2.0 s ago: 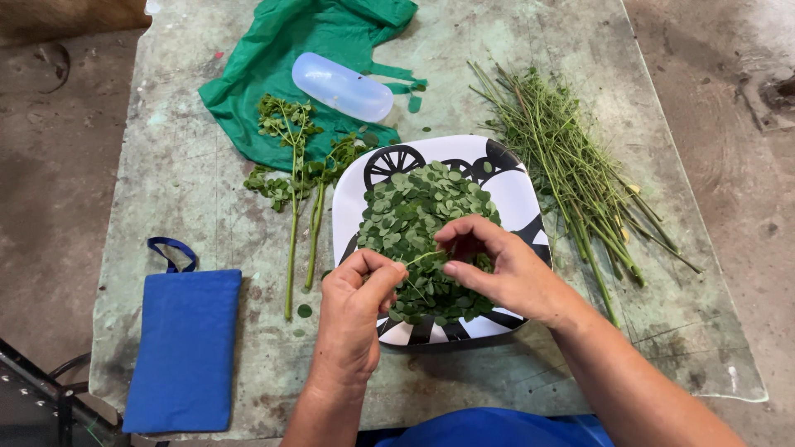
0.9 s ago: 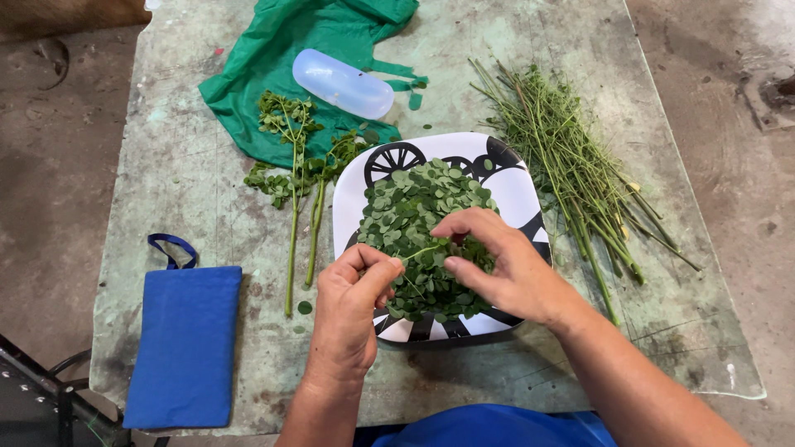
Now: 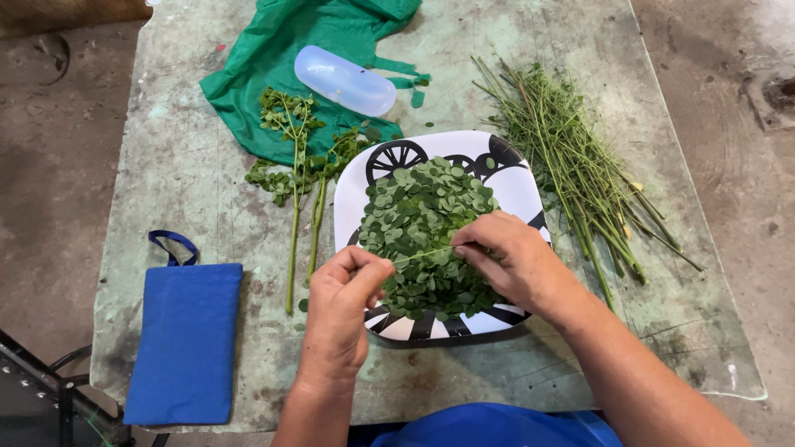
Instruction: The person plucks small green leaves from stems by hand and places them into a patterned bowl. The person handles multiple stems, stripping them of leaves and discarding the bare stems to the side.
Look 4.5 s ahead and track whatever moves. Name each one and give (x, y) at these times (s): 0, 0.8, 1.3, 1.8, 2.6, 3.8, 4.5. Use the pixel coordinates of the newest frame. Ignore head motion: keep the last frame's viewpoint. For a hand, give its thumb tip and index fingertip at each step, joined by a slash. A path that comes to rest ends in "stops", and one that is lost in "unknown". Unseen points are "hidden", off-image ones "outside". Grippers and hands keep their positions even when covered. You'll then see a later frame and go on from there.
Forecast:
thin green sprig: (422, 255) (418, 247) (426, 248) (516, 206) hidden hidden hidden
long straight leafy stem: (297, 199) (297, 199) (297, 199) (297, 199) (287, 198) (395, 192) (410, 193)
left hand: (384, 265)/(380, 271) (382, 263)/(378, 269) (420, 250)/(440, 261) (310, 233)/(306, 227) (286, 232)/(280, 233) (386, 242)/(377, 236) (406, 248)/(406, 251)
right hand: (461, 253)/(459, 244) (446, 250)/(448, 242) (440, 257)/(430, 248) (521, 207)/(513, 206) (565, 193)/(579, 159) (406, 213)/(403, 196) (414, 229)/(417, 218)

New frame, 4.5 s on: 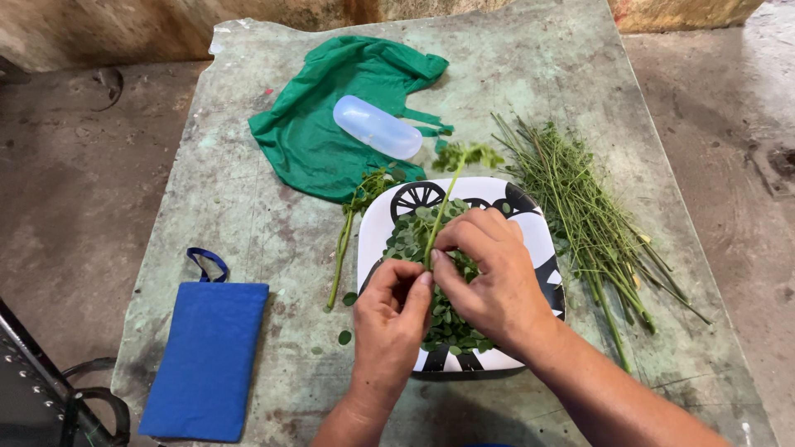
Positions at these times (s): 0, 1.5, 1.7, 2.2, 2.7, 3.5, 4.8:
long straight leafy stem: (436, 227) (422, 236) (428, 236) (400, 241) (348, 259) (372, 281) (401, 286)
left hand: (427, 278)/(427, 281) (416, 271)/(432, 292) (414, 269)/(429, 290) (399, 270)/(406, 276) (342, 273)/(355, 270) (370, 297)/(379, 300) (419, 280)/(415, 282)
right hand: (438, 260)/(442, 250) (440, 279)/(434, 262) (434, 287)/(428, 267) (418, 302)/(413, 282) (442, 243)/(417, 226) (413, 234)/(404, 218) (430, 265)/(429, 255)

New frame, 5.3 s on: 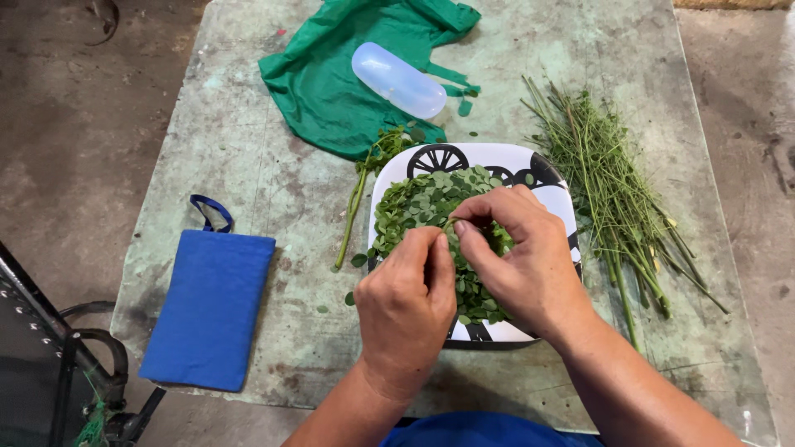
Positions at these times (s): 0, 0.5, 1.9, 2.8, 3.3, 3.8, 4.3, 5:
long straight leafy stem: (447, 228) (464, 243) (594, 183) (615, 200) stops
forked leafy stem: (356, 194) (356, 194) (362, 187) (326, 182) (392, 208) (420, 238) (420, 241) (416, 251)
left hand: (444, 241)/(439, 241) (459, 250)/(456, 253) (360, 200)/(352, 200) (326, 193)/(320, 194) (386, 226)/(388, 223) (398, 273)/(404, 270) (390, 270)/(399, 276) (375, 274)/(384, 286)
right hand: (462, 229)/(463, 219) (508, 168)/(506, 166) (612, 203)/(615, 198) (566, 216)/(567, 200) (450, 253)/(442, 217) (522, 192)/(494, 192) (521, 208)/(511, 205) (528, 200)/(515, 197)

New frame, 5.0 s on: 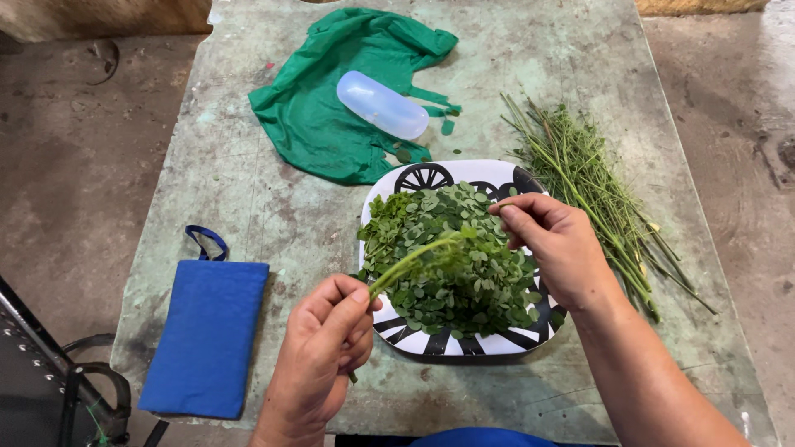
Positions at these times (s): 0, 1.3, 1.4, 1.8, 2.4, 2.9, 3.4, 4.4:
forked leafy stem: (397, 269) (413, 271) (416, 270) (415, 272) (416, 275) (404, 266) (409, 272) (394, 263)
left hand: (360, 294)/(371, 305) (409, 294)/(412, 304) (408, 296)/(411, 308) (397, 303)/(401, 314) (388, 303)/(396, 314) (377, 297)/(389, 310) (383, 295)/(395, 310) (364, 290)/(378, 303)
right hand: (508, 213)/(496, 211) (495, 238)/(481, 241) (497, 227)/(486, 228) (485, 224)/(460, 226) (486, 227)/(476, 232) (481, 239)/(462, 224) (470, 250)/(469, 238) (480, 232)/(466, 235)

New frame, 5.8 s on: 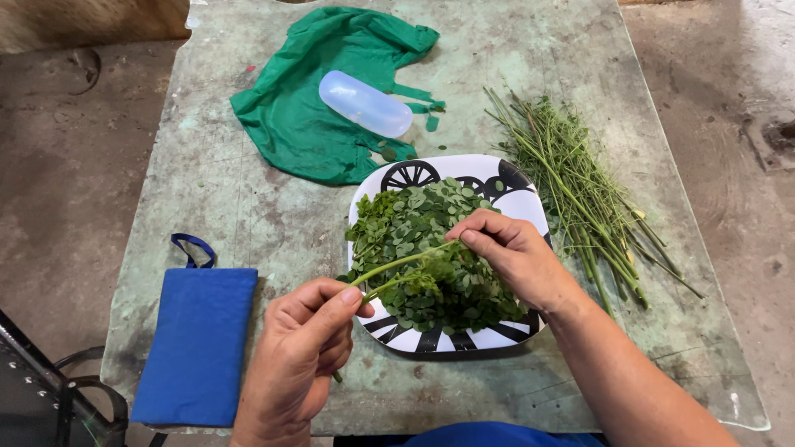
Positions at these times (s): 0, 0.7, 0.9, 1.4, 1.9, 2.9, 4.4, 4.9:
forked leafy stem: (381, 269) (384, 266) (383, 266) (371, 260) (381, 266) (374, 265) (374, 265) (334, 261)
left hand: (348, 296)/(362, 308) (356, 295)/(371, 308) (358, 294)/(370, 307) (342, 290)/(356, 303) (351, 296)/(363, 307) (345, 295)/(360, 306) (321, 288)/(338, 299) (309, 288)/(327, 296)
right hand: (465, 236)/(451, 241) (457, 244)/(442, 226) (437, 249)/(434, 240) (458, 247)/(455, 231) (428, 261)/(420, 246) (449, 270)/(421, 229) (474, 247)/(468, 230) (476, 235)/(471, 227)

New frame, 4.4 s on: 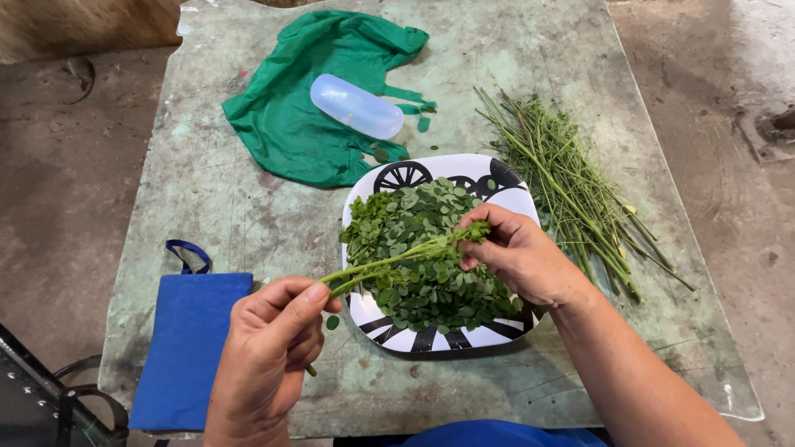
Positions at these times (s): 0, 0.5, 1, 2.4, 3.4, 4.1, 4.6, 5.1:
forked leafy stem: (366, 268) (326, 266) (356, 266) (359, 274) (366, 271) (377, 244) (392, 247) (399, 200)
left hand: (313, 294)/(330, 304) (301, 293)/(320, 301) (326, 296)/(341, 306) (302, 302)/(315, 310) (324, 303)/(337, 305) (364, 261)/(376, 271) (388, 260)/(396, 264) (398, 212)/(408, 215)
right hand: (467, 248)/(460, 231) (469, 236)/(463, 227) (430, 245)/(413, 224) (470, 239)/(467, 234) (464, 190)/(469, 208) (440, 246)/(430, 230) (462, 229)/(459, 228) (475, 208)/(460, 209)

